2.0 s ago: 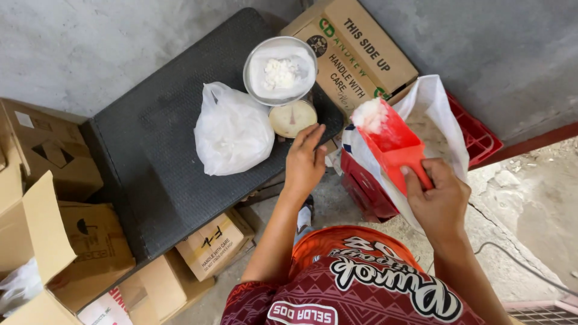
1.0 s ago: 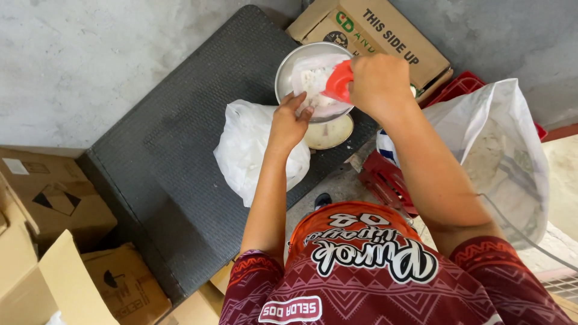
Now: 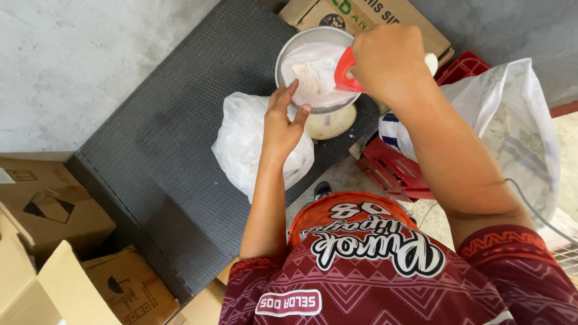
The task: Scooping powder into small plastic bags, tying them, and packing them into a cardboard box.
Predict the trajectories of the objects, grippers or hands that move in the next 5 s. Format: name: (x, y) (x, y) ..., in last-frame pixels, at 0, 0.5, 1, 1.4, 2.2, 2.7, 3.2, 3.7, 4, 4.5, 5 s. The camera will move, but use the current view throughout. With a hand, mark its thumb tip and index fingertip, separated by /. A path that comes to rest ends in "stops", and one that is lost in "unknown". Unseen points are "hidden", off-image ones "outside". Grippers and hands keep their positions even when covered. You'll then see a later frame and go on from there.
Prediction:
red plastic scoop: (346, 71) (406, 90) outside outside (489, 148) (486, 140) (488, 143) (487, 141) (487, 153) (536, 196) outside
small clear plastic bag of powder: (312, 74) (333, 77) stops
left hand: (307, 107)/(295, 81) (334, 121)/(322, 99) (521, 195)/(528, 169) (549, 212)/(558, 189) (518, 213)/(523, 182) (526, 211)/(527, 180) (535, 212)/(529, 183) (538, 212)/(526, 183) (536, 211)/(528, 183) (540, 214)/(542, 181) (509, 203)/(508, 170)
right hand: (352, 76)/(371, 58) (419, 95)/(443, 85) outside outside (491, 169)/(493, 156) (489, 162)/(493, 148) (489, 167)/(493, 153) (485, 167)/(487, 153) (489, 169)/(492, 158) (542, 227)/(542, 214) outside

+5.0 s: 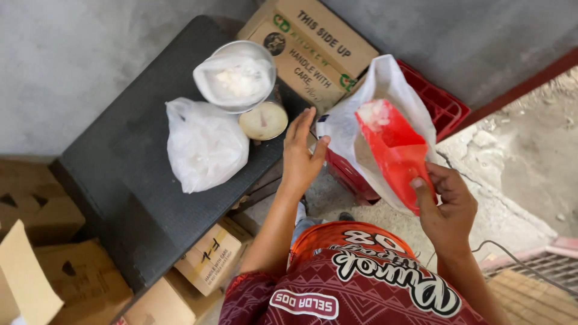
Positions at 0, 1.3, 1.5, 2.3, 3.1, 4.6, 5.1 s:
red plastic scoop: (397, 153) (202, 63) (201, 57) (287, 71) (403, 141) (395, 149) (388, 145)
small clear plastic bag of powder: (234, 80) (233, 80) (227, 80) (235, 64) stops
left hand: (326, 137)/(312, 109) (205, 49)/(203, 46) (192, 48)/(182, 33) (237, 95)/(226, 78) (364, 125)/(350, 102) (360, 149)/(354, 140) (363, 151)/(357, 143)
right hand: (417, 178)/(422, 165) (209, 54)/(211, 53) (208, 52)/(208, 45) (310, 73)/(316, 63) (407, 153)/(421, 156) (396, 159)/(405, 156) (391, 156)/(399, 151)

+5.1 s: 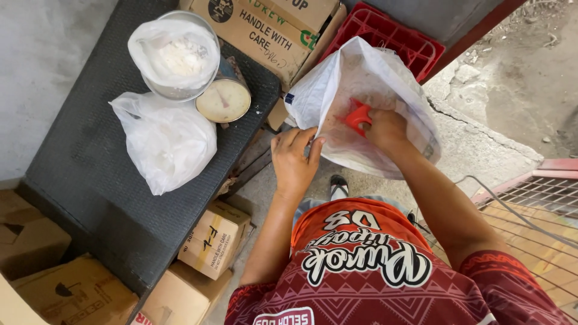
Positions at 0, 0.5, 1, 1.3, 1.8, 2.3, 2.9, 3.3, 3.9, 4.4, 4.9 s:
red plastic scoop: (357, 116) (358, 116) (374, 131) (359, 127) (235, 121) (154, 63) (136, 58) (136, 37) (209, 51) (371, 108) (360, 128)
small clear plastic bag of powder: (173, 55) (173, 55) (173, 55) (173, 55) (173, 55) (167, 65) (166, 63) (163, 61) (168, 55) stops
left hand: (323, 138)/(316, 131) (320, 139)/(316, 131) (306, 136)/(301, 130) (290, 143)/(285, 135) (179, 129)/(164, 119) (147, 91)/(126, 71) (148, 83)/(127, 68) (139, 88)/(113, 71) (172, 97)/(141, 72) (281, 109)/(265, 82) (321, 149)/(320, 128)
right hand: (362, 127)/(369, 120) (366, 128)/(374, 115) (389, 154)/(409, 156) (384, 149)/(395, 144) (256, 136)/(273, 128) (164, 69)/(177, 55) (148, 52)/(149, 50) (153, 47)/(159, 35) (229, 59)/(248, 57) (391, 126)/(407, 129) (366, 138)/(375, 135)

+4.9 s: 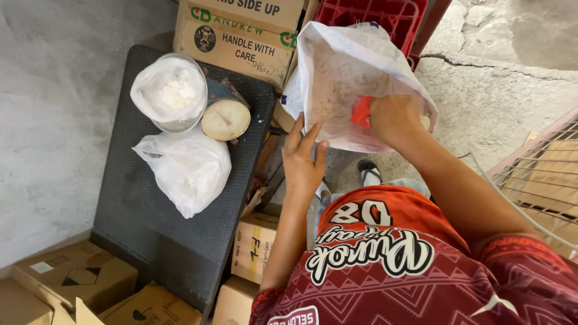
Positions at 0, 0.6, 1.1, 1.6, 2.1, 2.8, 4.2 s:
red plastic scoop: (363, 111) (357, 111) (355, 108) (340, 103) (343, 98) (370, 117) (129, 84)
small clear plastic bag of powder: (169, 91) (169, 91) (169, 91) (169, 91) (169, 91) (169, 91) (157, 88)
left hand: (325, 143)/(320, 123) (325, 145)/(324, 125) (324, 147)/(329, 132) (321, 146)/(326, 138) (323, 148)/(323, 135) (295, 142)/(284, 123) (143, 110)/(128, 98)
right hand: (372, 120)/(380, 115) (363, 122)/(369, 107) (362, 117)/(367, 109) (347, 110)/(353, 103) (351, 108)/(358, 98) (394, 135)/(407, 133) (133, 90)/(145, 76)

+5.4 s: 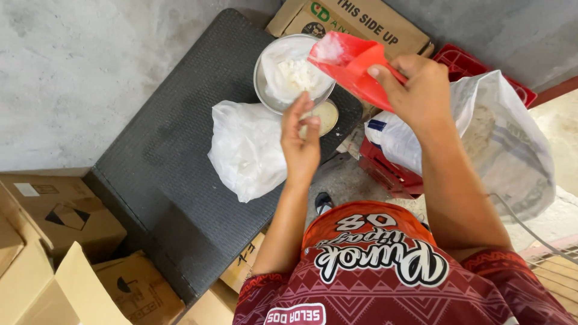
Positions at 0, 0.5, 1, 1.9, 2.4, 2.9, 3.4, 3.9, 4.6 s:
red plastic scoop: (355, 67) (499, 116) (539, 194) (453, 136) (466, 148) (513, 178) (456, 157) (345, 77) (315, 60)
left hand: (317, 118)/(306, 95) (455, 142)/(455, 122) (513, 163)/(517, 145) (500, 175)/(504, 151) (501, 175)/(506, 154) (513, 168)/(517, 143) (410, 174)/(402, 153) (286, 104)/(266, 85) (281, 96)/(264, 76)
right hand: (373, 71)/(389, 72) outside outside (492, 152)/(488, 146) (515, 166)/(513, 157) outside (536, 197)/(549, 189) (363, 93)/(371, 87) (314, 63)/(322, 56)

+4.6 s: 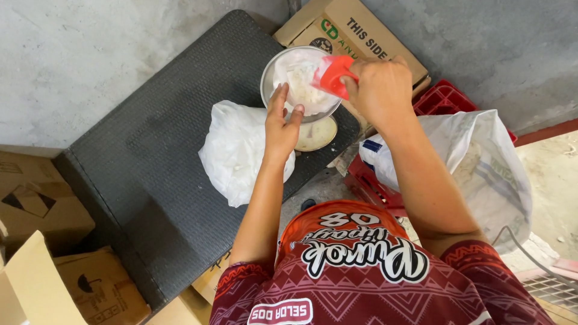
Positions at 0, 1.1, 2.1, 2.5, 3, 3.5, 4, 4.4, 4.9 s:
red plastic scoop: (335, 76) (529, 179) (478, 203) (477, 211) stops
small clear plastic bag of powder: (302, 83) (316, 84) (316, 84) (316, 84) (317, 89) (313, 90) (315, 79) (338, 55) (305, 54)
left hand: (300, 107)/(286, 83) (506, 224)/(509, 189) (440, 243)/(440, 220) (304, 163)/(294, 142) (298, 120)/(288, 98) (291, 106)/(284, 79) (278, 94)/(266, 65) (316, 64)/(305, 25) (300, 85)/(240, 52)
right hand: (344, 81)/(355, 76) outside (499, 231)/(508, 222) (356, 160)/(361, 146) (336, 72)/(336, 70) (336, 86)/(333, 80) (352, 60)/(363, 22) outside (312, 47)/(315, 21)

